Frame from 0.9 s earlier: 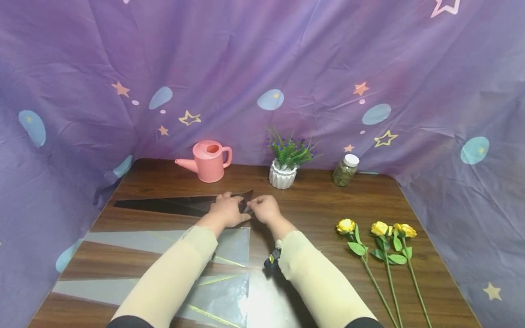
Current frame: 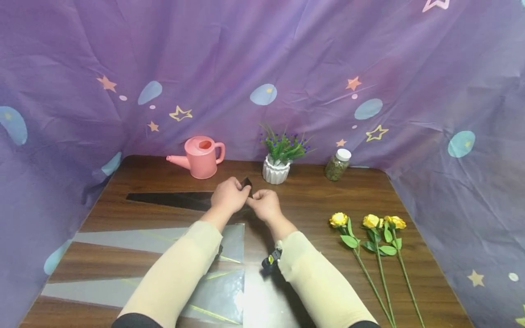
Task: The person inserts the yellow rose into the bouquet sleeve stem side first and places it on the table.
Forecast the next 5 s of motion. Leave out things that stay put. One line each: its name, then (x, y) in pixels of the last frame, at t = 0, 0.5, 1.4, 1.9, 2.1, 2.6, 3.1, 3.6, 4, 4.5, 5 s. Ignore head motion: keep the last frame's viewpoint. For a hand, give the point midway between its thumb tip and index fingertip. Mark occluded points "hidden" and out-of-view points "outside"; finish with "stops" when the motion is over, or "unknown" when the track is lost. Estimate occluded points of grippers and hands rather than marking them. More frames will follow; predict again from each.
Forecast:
yellow rose: (355, 249) (355, 249) (355, 249) (355, 249) (356, 250) (339, 217) (299, 162) (277, 169) (272, 172) stops
left hand: (252, 188) (249, 190) (250, 187) (252, 187) (252, 187) (252, 188) (255, 188) (256, 185) (260, 180) (264, 174) (264, 173)
right hand: (255, 200) (262, 196) (358, 219) (365, 253) (363, 255) (344, 222) (299, 166) (280, 165) (277, 171) (277, 169) (282, 165)

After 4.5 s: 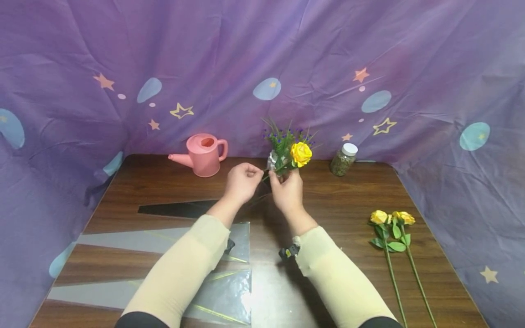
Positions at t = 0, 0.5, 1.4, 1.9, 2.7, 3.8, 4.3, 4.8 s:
black bouquet sleeve: (201, 209) (200, 207) (207, 200) (206, 200) (201, 201) (205, 191) (203, 191) (197, 192)
yellow rose: (276, 170) (277, 172) (269, 176) (265, 182) (262, 186) stops
right hand: (282, 166) (287, 163) (293, 161) (287, 170) (284, 174) (279, 181) (276, 183) (271, 183)

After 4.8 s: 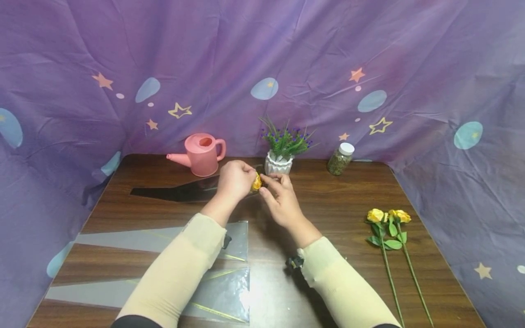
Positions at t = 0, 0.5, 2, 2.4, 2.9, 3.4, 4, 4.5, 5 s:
translucent gray bouquet sleeve: (162, 240) (162, 240) (162, 240) (168, 240) (172, 241) (186, 233) (192, 234) (187, 246) (184, 246)
yellow rose: (256, 184) (253, 190) (215, 194) stops
left hand: (261, 172) (260, 177) (244, 240) (246, 238) (255, 231) (265, 217) (264, 217) (259, 222) (259, 219)
right hand: (269, 182) (261, 194) (273, 218) (260, 237) (259, 233) (266, 230) (267, 230) (279, 226) (349, 208)

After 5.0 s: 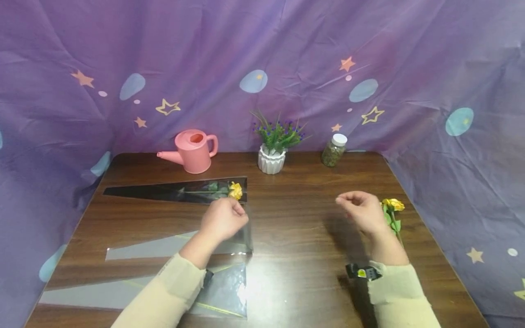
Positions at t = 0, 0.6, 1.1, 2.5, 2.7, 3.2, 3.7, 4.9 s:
translucent gray bouquet sleeve: (176, 245) (177, 245) (176, 244) (182, 241) (186, 238) (186, 236) (188, 235) (184, 234)
yellow rose: (378, 236) (377, 235) (371, 223) (291, 186) (285, 188) (272, 195) (265, 196) (255, 211)
left hand: (253, 215) (256, 213) (256, 213) (261, 210) (261, 205) (261, 204) (260, 203) (257, 196)
right hand: (342, 200) (384, 227) (375, 219) (304, 179) (298, 184) (296, 182) (298, 183) (281, 202)

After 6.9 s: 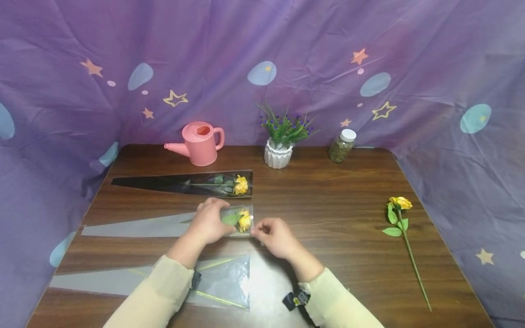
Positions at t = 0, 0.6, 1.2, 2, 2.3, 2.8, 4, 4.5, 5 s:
translucent gray bouquet sleeve: (141, 280) (141, 280) (162, 281) (168, 278) (173, 272) (175, 271) (184, 263) (178, 261) (178, 262)
yellow rose: (226, 220) (215, 222) stops
yellow rose: (405, 235) (405, 235) (405, 235) (405, 235) (405, 235) (405, 235) (405, 235) (401, 225) (388, 216)
left hand: (241, 215) (249, 270) (254, 271) (264, 253) (266, 235) (266, 242) (263, 251) stops
right hand: (260, 231) (281, 234) (269, 271) (268, 260) (272, 252) (268, 256) (343, 214) (406, 219) unknown

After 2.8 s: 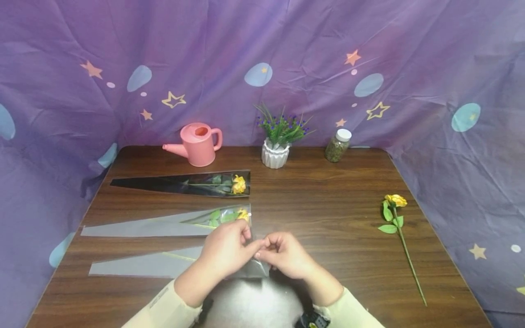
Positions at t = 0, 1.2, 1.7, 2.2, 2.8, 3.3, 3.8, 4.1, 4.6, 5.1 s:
translucent gray bouquet sleeve: (174, 262) (183, 256) (177, 254) (177, 254) (179, 255) (180, 255) (180, 255) (183, 255) stops
yellow rose: (400, 232) (400, 232) (396, 222) (383, 213) (363, 199) (336, 207) (302, 220) (288, 232) (274, 236) (267, 238)
right hand: (265, 253) (339, 212) (401, 217) unknown

